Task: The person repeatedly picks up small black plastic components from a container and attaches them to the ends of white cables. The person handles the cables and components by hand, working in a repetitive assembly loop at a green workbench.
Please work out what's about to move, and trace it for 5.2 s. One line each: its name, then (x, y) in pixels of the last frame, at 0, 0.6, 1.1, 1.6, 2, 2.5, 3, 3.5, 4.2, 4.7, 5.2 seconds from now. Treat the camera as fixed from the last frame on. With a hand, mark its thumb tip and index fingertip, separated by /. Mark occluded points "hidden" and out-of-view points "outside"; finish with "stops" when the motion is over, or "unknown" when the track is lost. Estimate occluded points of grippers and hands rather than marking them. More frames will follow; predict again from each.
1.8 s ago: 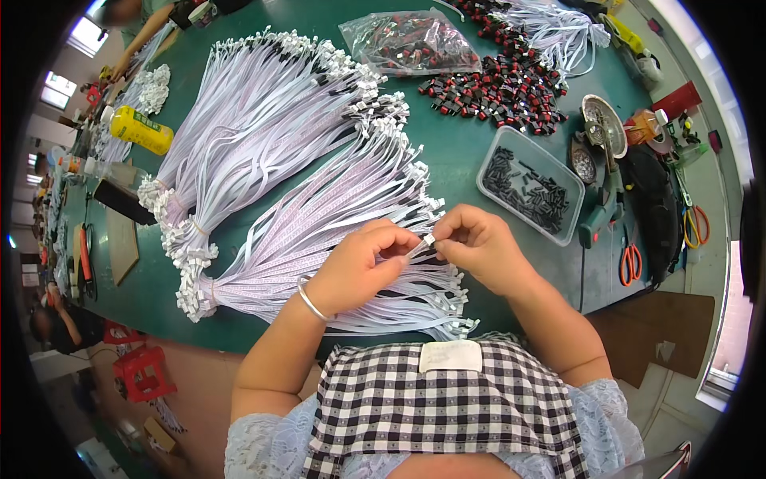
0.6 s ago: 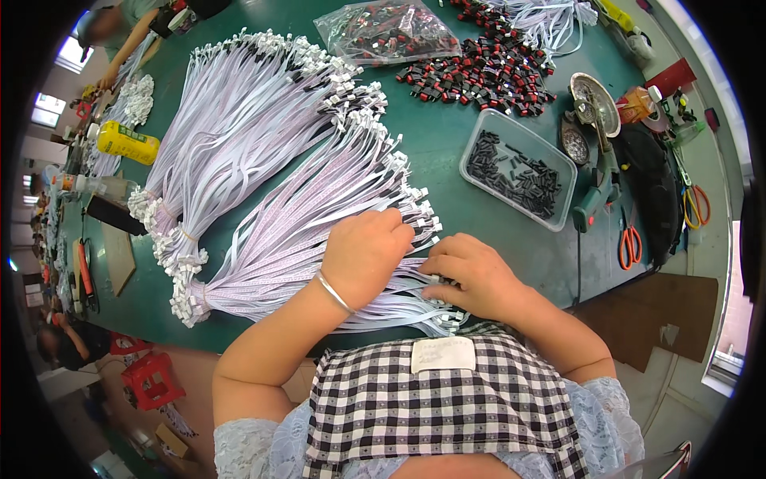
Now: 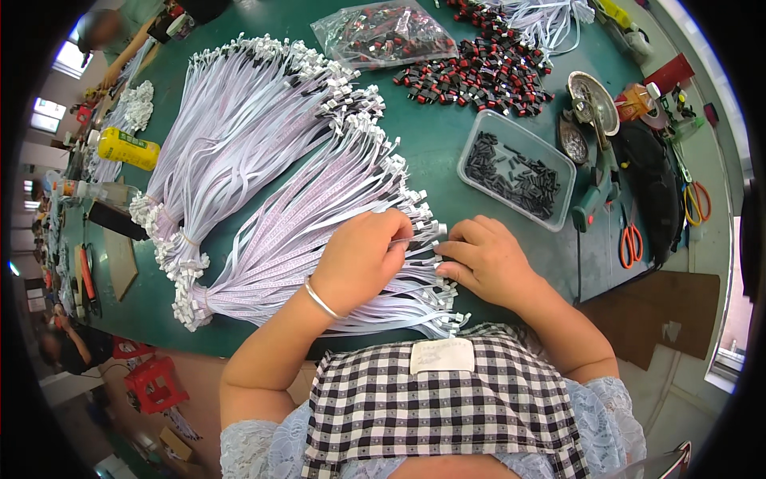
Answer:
clear plastic container of black sleeves: (516, 170) (534, 142) (515, 155) (503, 165) stops
white flat cable with connector: (405, 242) (413, 247) (416, 245) (417, 245) (417, 241) (418, 238) (417, 232) (419, 237) (416, 234) stops
small black sleeve: hidden hidden hidden hidden hidden (461, 223) (442, 225) (421, 226) (435, 235) (431, 238) (430, 239)
left hand: (400, 247)/(407, 236) (423, 253)/(420, 248) (418, 253)/(414, 242) (423, 259)/(415, 248) (420, 250)/(424, 241) (419, 245)/(426, 241) (418, 242)/(427, 230) (420, 250)/(417, 241) (418, 246)/(415, 233) stops
right hand: (438, 273)/(444, 253) (526, 192)/(526, 183) (519, 204)/(516, 195) (498, 178)/(493, 166) (504, 173)/(493, 160) (469, 223)/(462, 218) (467, 246)/(468, 237) (430, 221)/(424, 215) (444, 239)/(443, 228) (439, 238)/(440, 230) (437, 238)/(435, 231)

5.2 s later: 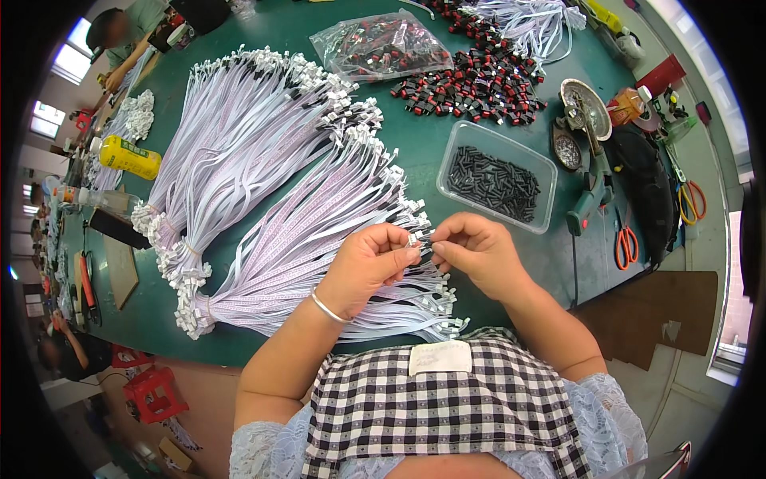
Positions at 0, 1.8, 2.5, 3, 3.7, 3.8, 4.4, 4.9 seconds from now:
white flat cable with connector: hidden hidden hidden hidden (423, 250) (427, 260) (408, 260) (406, 251)
left hand: (414, 251)/(414, 245) (395, 215)/(392, 206) (387, 234)/(384, 234) (393, 258)/(391, 252) (408, 260)/(417, 249) (413, 269)/(421, 255) (410, 267)/(410, 258) (406, 259)/(405, 255)
right hand: (436, 246)/(433, 239) (511, 196)/(510, 179) (508, 194)/(508, 189) (509, 199)/(508, 189) (507, 186)/(500, 179) (507, 183)/(502, 178) (487, 272)/(476, 263) (437, 249)/(435, 241)

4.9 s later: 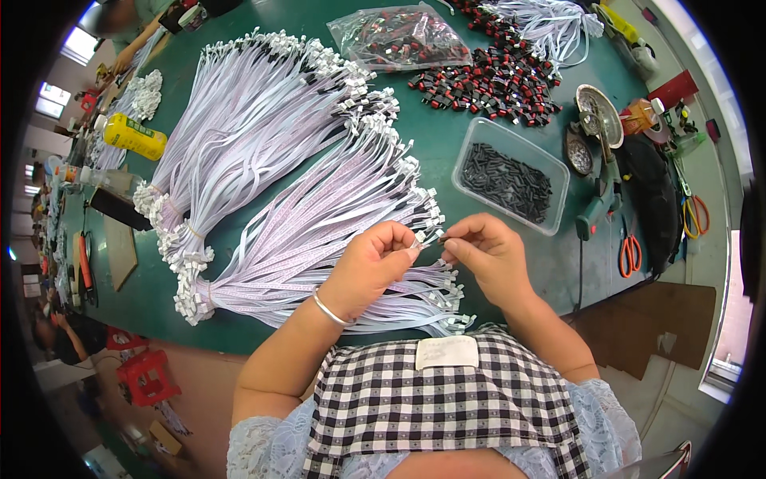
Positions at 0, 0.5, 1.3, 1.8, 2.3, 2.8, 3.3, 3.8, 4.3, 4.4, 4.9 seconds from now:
white flat cable with connector: (416, 244) (417, 243) (418, 242) (419, 252) (433, 243) hidden hidden hidden hidden hidden hidden
white flat cable with connector: hidden hidden hidden hidden hidden hidden (444, 258) (440, 256) (438, 249) (433, 249) (427, 237)
left hand: (416, 252)/(415, 248) (418, 252)/(417, 247) (416, 254)/(416, 248) (412, 270)/(418, 248) (412, 249)/(415, 217) (408, 251)/(415, 244) (418, 265)/(428, 254) (429, 261)/(432, 254) (435, 258)/(438, 251) (432, 258)/(434, 251) (426, 247)/(427, 243)
right hand: (447, 244)/(446, 236) (441, 247)/(442, 238) (439, 253)/(437, 244) (436, 257)/(438, 249) (434, 253)/(432, 228) (520, 196)/(518, 181) (517, 189)/(516, 183) (497, 262)/(497, 253) (490, 270)/(482, 254) (491, 267)/(481, 252) (462, 246)/(457, 236)

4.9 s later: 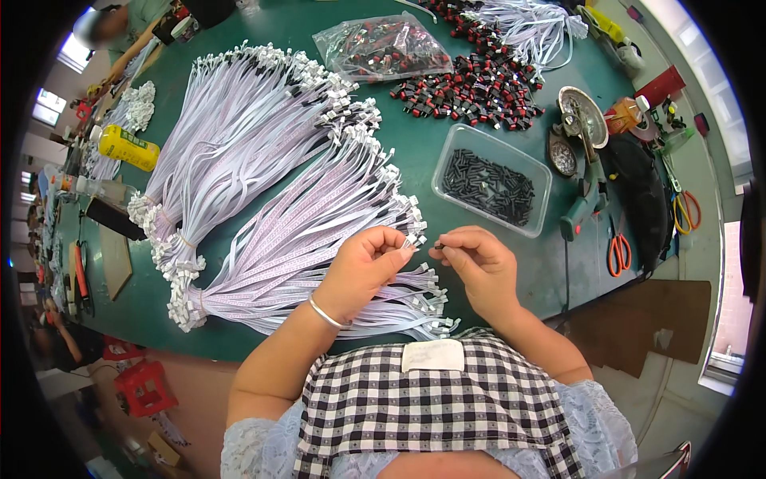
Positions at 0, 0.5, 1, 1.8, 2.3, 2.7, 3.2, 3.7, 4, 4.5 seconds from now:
white flat cable with connector: (409, 243) (410, 244) (410, 245) (413, 249) (415, 256) (405, 195) hidden hidden hidden hidden
small black sleeve: (437, 245) (428, 251) (429, 251) (422, 253) hidden hidden hidden hidden hidden hidden
left hand: (408, 252)/(410, 249) (409, 252)/(412, 249) (410, 252)/(411, 248) (410, 259)/(412, 251) (407, 271)/(413, 236) (392, 210)/(399, 179) (404, 252)/(410, 240) (397, 247)/(396, 237) (404, 247)/(398, 235) (410, 251)/(405, 240)
right hand: (445, 251)/(439, 240) (438, 255)/(436, 247) (433, 257)/(432, 247) (428, 256)/(427, 247) (422, 263)/(424, 234) (435, 217)/(431, 163) (503, 178)/(497, 169) (488, 153)/(481, 145) (487, 148)/(485, 142) (494, 203)/(483, 196)

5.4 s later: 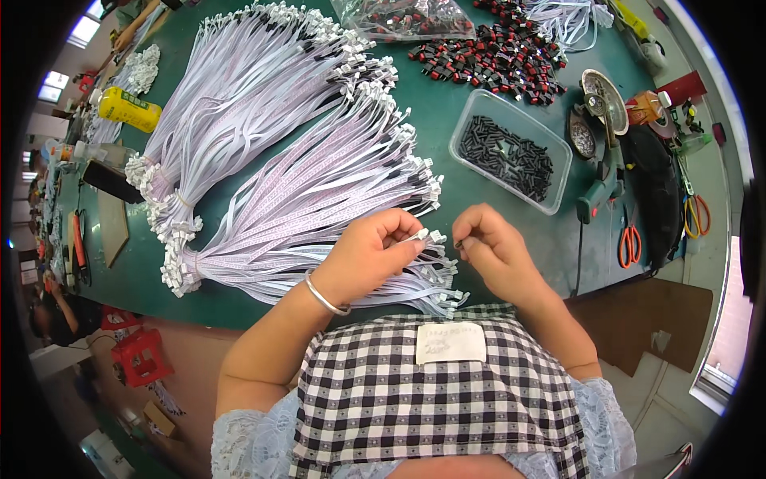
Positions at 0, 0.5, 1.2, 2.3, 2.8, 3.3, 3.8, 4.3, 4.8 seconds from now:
white flat cable with connector: (419, 236) (414, 224) (409, 221) (409, 217) (408, 215) (410, 216) stops
small black sleeve: (460, 247) (448, 232) (431, 210) (430, 227) stops
left hand: (421, 247)/(421, 240) (415, 232)/(419, 230) stops
right hand: (466, 243)/(453, 237) (484, 239)/(477, 224) (439, 213)/(437, 202) (435, 234)/(437, 225) (439, 232)/(438, 223) stops

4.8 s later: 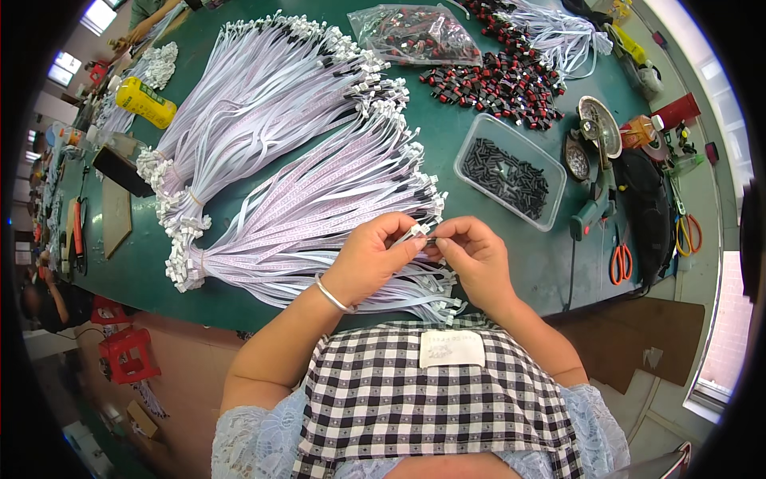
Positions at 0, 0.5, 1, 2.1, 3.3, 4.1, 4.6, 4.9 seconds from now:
left hand: (424, 241)/(424, 237) (409, 256)/(415, 240) (411, 241)/(413, 215) (427, 243)/(421, 238) (413, 232)/(410, 232) (414, 233)/(414, 234) stops
right hand: (441, 241)/(436, 233) (434, 247)/(431, 234) (430, 246)/(437, 222) (505, 181)/(500, 166) (478, 251)/(472, 243) (435, 230)/(432, 223) stops

